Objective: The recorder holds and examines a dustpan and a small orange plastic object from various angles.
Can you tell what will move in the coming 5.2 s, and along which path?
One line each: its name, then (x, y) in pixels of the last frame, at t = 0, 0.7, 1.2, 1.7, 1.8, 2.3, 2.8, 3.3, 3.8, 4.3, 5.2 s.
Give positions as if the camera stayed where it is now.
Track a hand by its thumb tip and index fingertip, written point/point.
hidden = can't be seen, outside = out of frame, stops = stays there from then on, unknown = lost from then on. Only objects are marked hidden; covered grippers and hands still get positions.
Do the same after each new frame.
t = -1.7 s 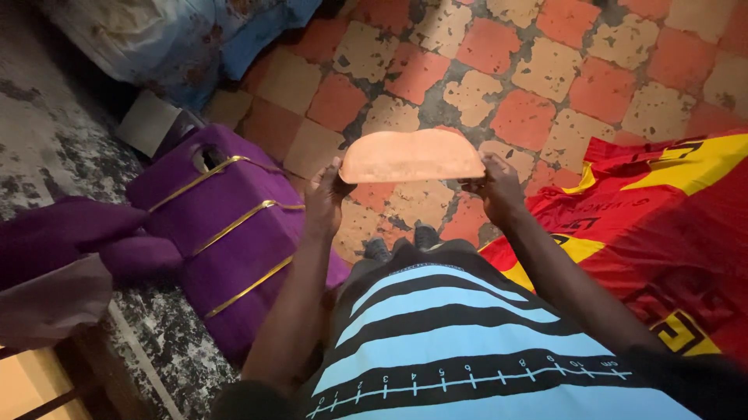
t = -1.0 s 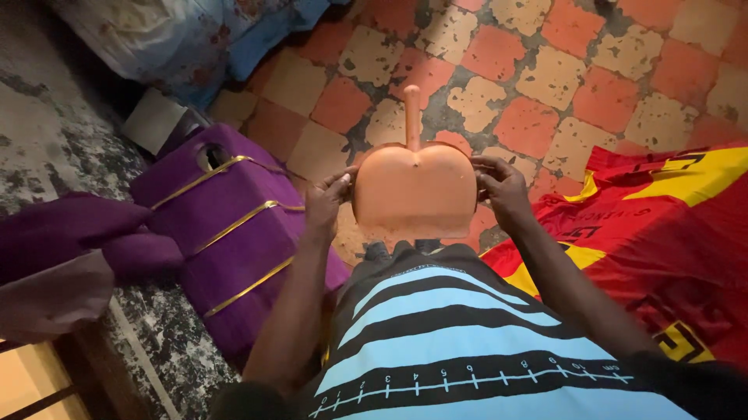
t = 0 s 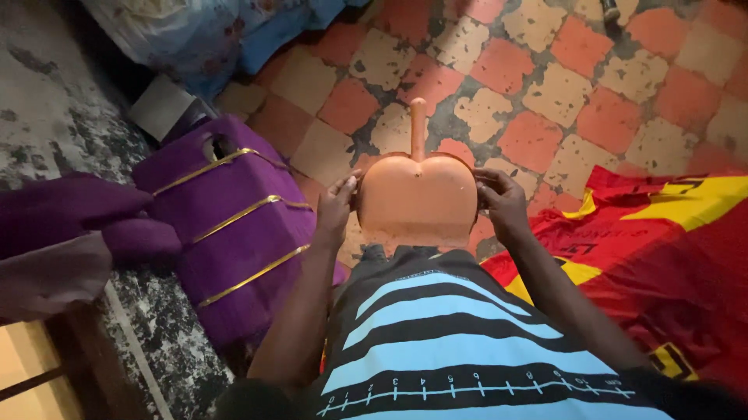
orange plastic dustpan: (417, 197) (417, 198) (412, 199) (399, 194) (396, 192) (396, 181) (401, 163) (394, 142) (397, 143) (420, 141) (479, 149)
left hand: (351, 179)/(361, 172) (353, 190)/(360, 182) (345, 196)/(353, 186) (326, 188)/(340, 182) (320, 185)/(334, 175) (329, 182)/(333, 165) (333, 180)/(339, 172) (343, 191)/(330, 160) (346, 185)/(340, 163) (369, 180)/(372, 175) (417, 162)/(410, 140)
right hand: (479, 183)/(475, 173) (479, 173)/(470, 165) (474, 171)/(462, 164) (468, 176)/(453, 167) (466, 180)/(453, 166) (459, 176)/(452, 163) (455, 170)/(448, 171) (460, 161)/(454, 165) (457, 165)/(458, 164) (481, 159)/(481, 158) (529, 187)/(529, 190)

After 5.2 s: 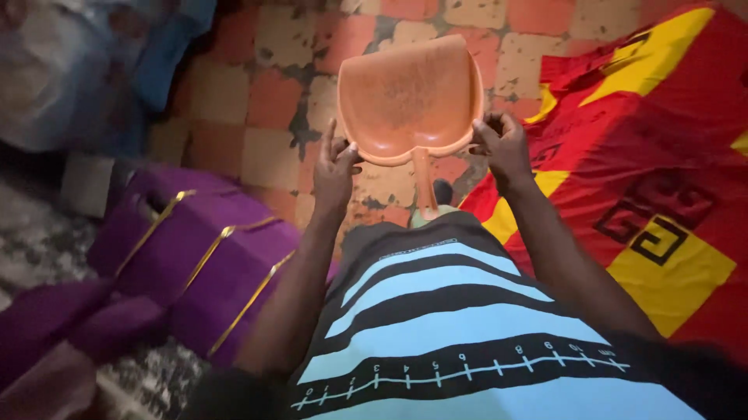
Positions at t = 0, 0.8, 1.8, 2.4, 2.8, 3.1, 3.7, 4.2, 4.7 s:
orange plastic dustpan: (410, 103) (470, 76) (436, 33) (416, 36) (418, 14) (421, 11) (400, 16) (426, 38) (422, 45)
left hand: (352, 145)/(337, 122) (388, 111)/(388, 63) (355, 56)/(346, 20) (322, 26)/(324, 23) (326, 32)/(323, 24) (337, 49)/(326, 33) (343, 75)/(315, 58) (357, 73)/(342, 60) (342, 73)/(339, 62)
right hand: (479, 121)/(480, 123) (537, 118)/(538, 94) (520, 60)/(532, 28) (507, 43)/(506, 19) (508, 17)/(506, 5) outside (484, 10)/outside (505, 7)/outside outside

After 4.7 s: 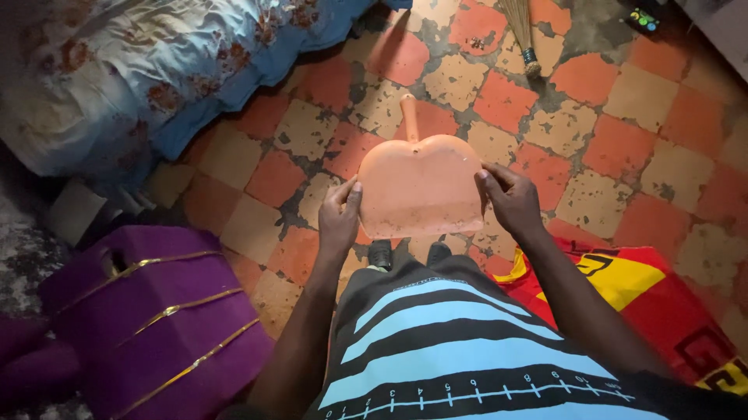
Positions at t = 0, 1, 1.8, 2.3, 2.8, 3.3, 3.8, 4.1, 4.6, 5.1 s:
orange plastic dustpan: (421, 184) (421, 185) (426, 183) (428, 174) (429, 169) (428, 176) (422, 165) (427, 158) (425, 159) (426, 165)
right hand: (484, 174)/(481, 166) (487, 169)/(481, 165) (498, 169)/(487, 169) (511, 167)/(486, 172) (511, 171)/(487, 176) (506, 171)/(487, 187) (488, 181)/(482, 172) (486, 181)/(482, 176) (486, 179)/(479, 171) (489, 175)/(482, 170)

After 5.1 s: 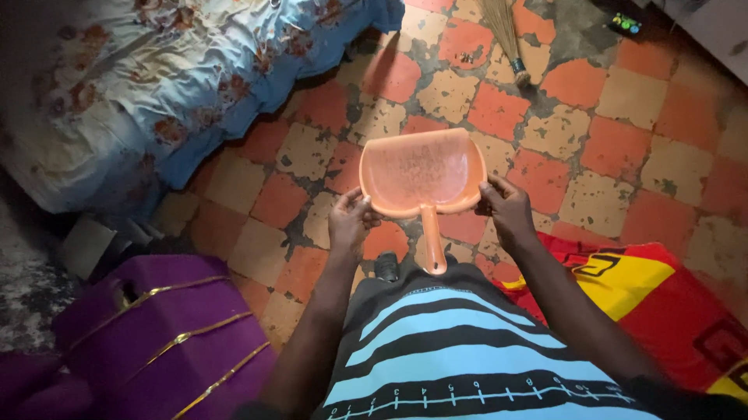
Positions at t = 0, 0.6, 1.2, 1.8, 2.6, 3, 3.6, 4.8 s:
orange plastic dustpan: (422, 176) (418, 178) (418, 179) (416, 166) (415, 200) (422, 194) (425, 199) (418, 201)
right hand: (485, 182)/(477, 177) (475, 187)/(491, 160) (480, 189)/(476, 181) (477, 195)/(476, 185) (475, 187)/(472, 182) (484, 182)/(481, 184) (488, 183)/(486, 198) (481, 189)/(476, 176)

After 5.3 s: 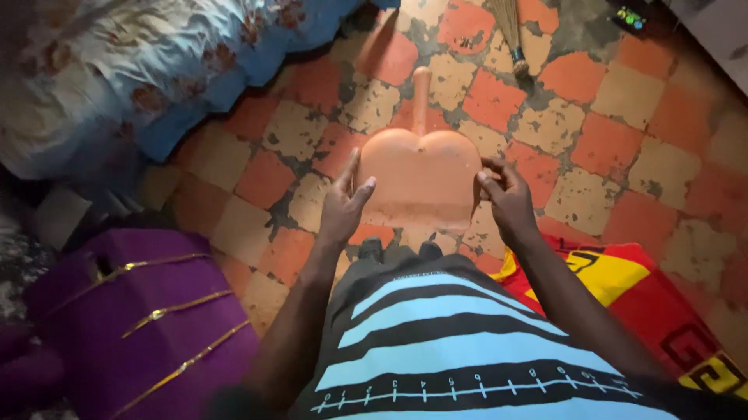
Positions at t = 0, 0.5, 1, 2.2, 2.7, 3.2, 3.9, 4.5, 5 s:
orange plastic dustpan: (418, 176) (425, 176) (430, 174) (424, 176) (401, 181) (402, 180) (417, 176) (420, 183) (423, 179)
left hand: (372, 180)/(355, 152) (379, 179)/(364, 149) (386, 190)/(368, 155) (378, 191)/(363, 162) (344, 193)/(332, 172) (345, 206)/(331, 184) (341, 214)/(340, 182) (353, 219)/(340, 191) (355, 222)/(344, 192)
right hand: (484, 174)/(480, 162) (488, 178)/(485, 160) (489, 168)/(491, 150) (481, 166)/(478, 145) (463, 161)/(454, 145) (465, 150)/(453, 136) (490, 156)/(477, 142) (492, 170)/(482, 145) (494, 164)/(482, 142)

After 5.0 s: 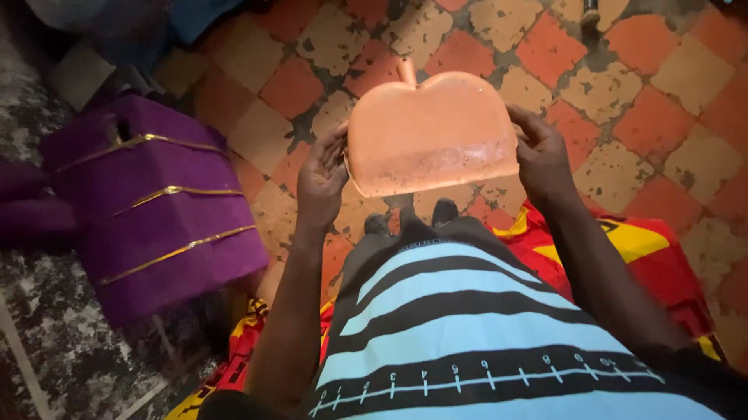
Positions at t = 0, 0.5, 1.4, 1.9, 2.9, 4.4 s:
orange plastic dustpan: (430, 134) (423, 125) (422, 108) (425, 102) (419, 104) (418, 114)
left hand: (350, 163)/(345, 129) (339, 153)/(333, 133) (360, 165)/(346, 135) (367, 162)/(352, 132) (371, 167)/(358, 136) (375, 169)/(351, 133)
right hand: (508, 134)/(502, 107) (496, 124)/(490, 106) (498, 120)/(498, 93) (502, 118)/(509, 87) (500, 117)/(500, 91) (500, 116)/(494, 95)

